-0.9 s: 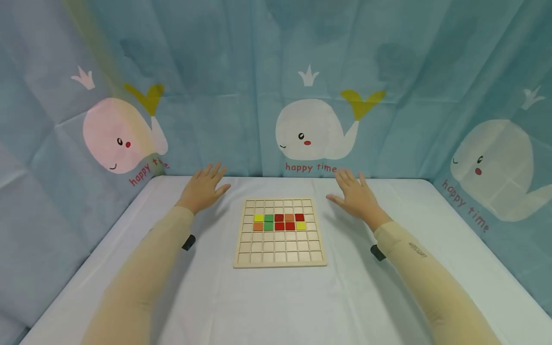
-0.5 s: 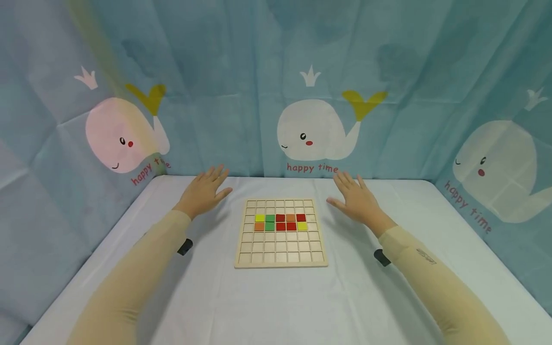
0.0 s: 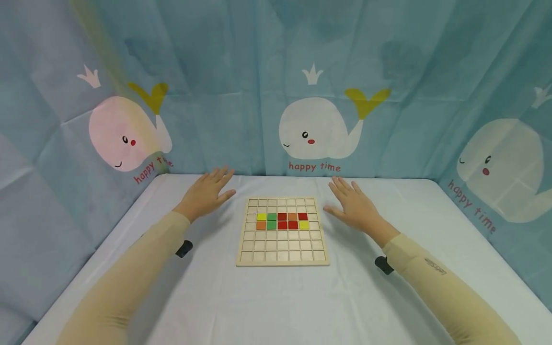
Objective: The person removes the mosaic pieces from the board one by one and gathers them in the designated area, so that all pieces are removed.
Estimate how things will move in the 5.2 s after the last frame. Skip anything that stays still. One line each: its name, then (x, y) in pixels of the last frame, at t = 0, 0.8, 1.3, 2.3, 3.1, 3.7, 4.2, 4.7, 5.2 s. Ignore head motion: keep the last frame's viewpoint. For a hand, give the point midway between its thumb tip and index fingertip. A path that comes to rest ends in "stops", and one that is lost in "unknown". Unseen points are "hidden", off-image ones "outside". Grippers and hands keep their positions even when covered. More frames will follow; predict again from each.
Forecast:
left hand: (227, 182) (232, 192) (232, 196) (232, 202) (237, 213) (238, 220) stops
right hand: (323, 196) (320, 202) (318, 199) (308, 201) (301, 214) stops

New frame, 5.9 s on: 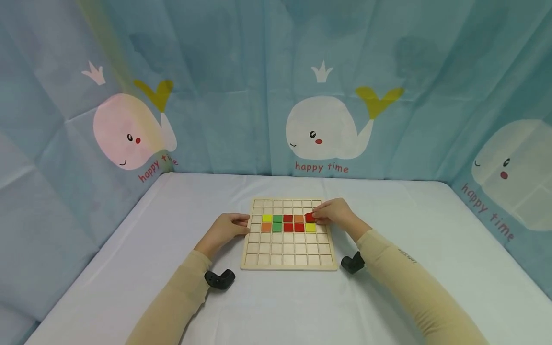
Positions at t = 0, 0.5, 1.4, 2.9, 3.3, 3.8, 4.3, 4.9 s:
red square tile: (310, 218) (317, 214) (335, 213) (346, 215) stops
right hand: (308, 214) (316, 211) (333, 209) (345, 211) (345, 212) (346, 212) (348, 213) (334, 207)

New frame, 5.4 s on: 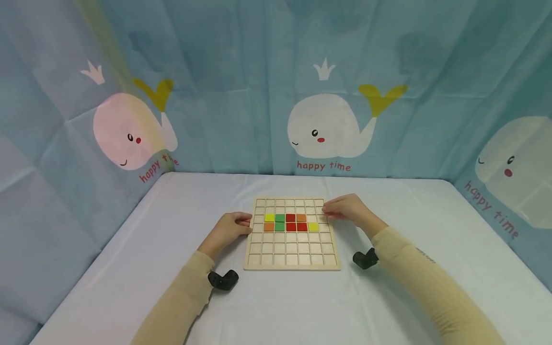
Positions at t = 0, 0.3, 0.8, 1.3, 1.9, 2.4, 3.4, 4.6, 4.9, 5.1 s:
orange square tile: (301, 218) (301, 218) (301, 218) (301, 218) (301, 218) (301, 218) (301, 217) (309, 215) (312, 215) (316, 215)
right hand: (319, 208) (311, 210) (303, 212) (300, 215) (299, 215) (299, 214) (298, 214) (307, 212) (310, 212) (313, 214)

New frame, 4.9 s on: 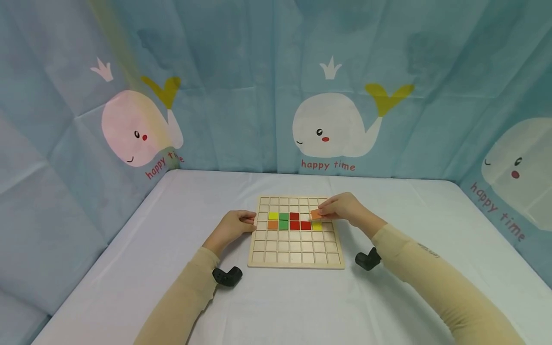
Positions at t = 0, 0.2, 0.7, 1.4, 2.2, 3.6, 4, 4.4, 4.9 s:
orange square tile: (316, 214) (320, 214) (332, 211) (349, 210) (367, 211) (370, 213) stops
right hand: (314, 211) (317, 212) (329, 209) (347, 206) (366, 207) (371, 211) (370, 213) (367, 203) (335, 206)

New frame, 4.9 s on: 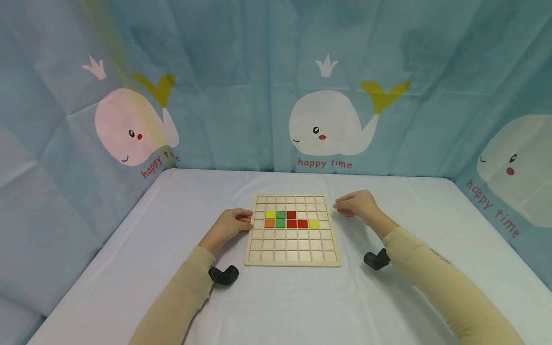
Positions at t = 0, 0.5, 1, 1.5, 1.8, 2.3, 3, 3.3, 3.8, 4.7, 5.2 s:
red square tile: (291, 215) (291, 215) (291, 215) (291, 215) (291, 215) (291, 215) (291, 214) (292, 213) (300, 211) (326, 209) (345, 208)
right hand: (332, 204) (308, 206) (297, 209) (290, 211) (289, 213) (288, 213) (287, 210) (289, 210) (298, 207) (325, 205) (343, 204)

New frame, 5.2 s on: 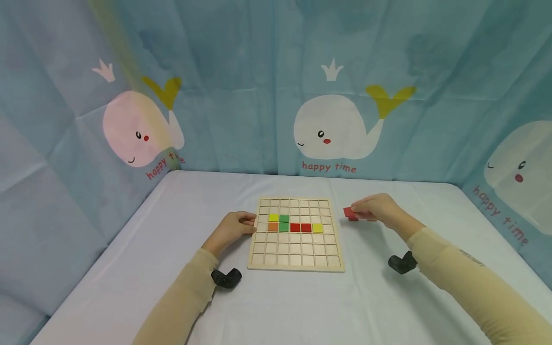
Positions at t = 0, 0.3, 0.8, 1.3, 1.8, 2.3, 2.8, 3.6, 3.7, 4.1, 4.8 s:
red square tile: (349, 212) (358, 211) (371, 212) (385, 212) (390, 215) stops
right hand: (348, 208) (356, 207) (370, 207) (384, 207) (391, 210) (391, 211) unknown

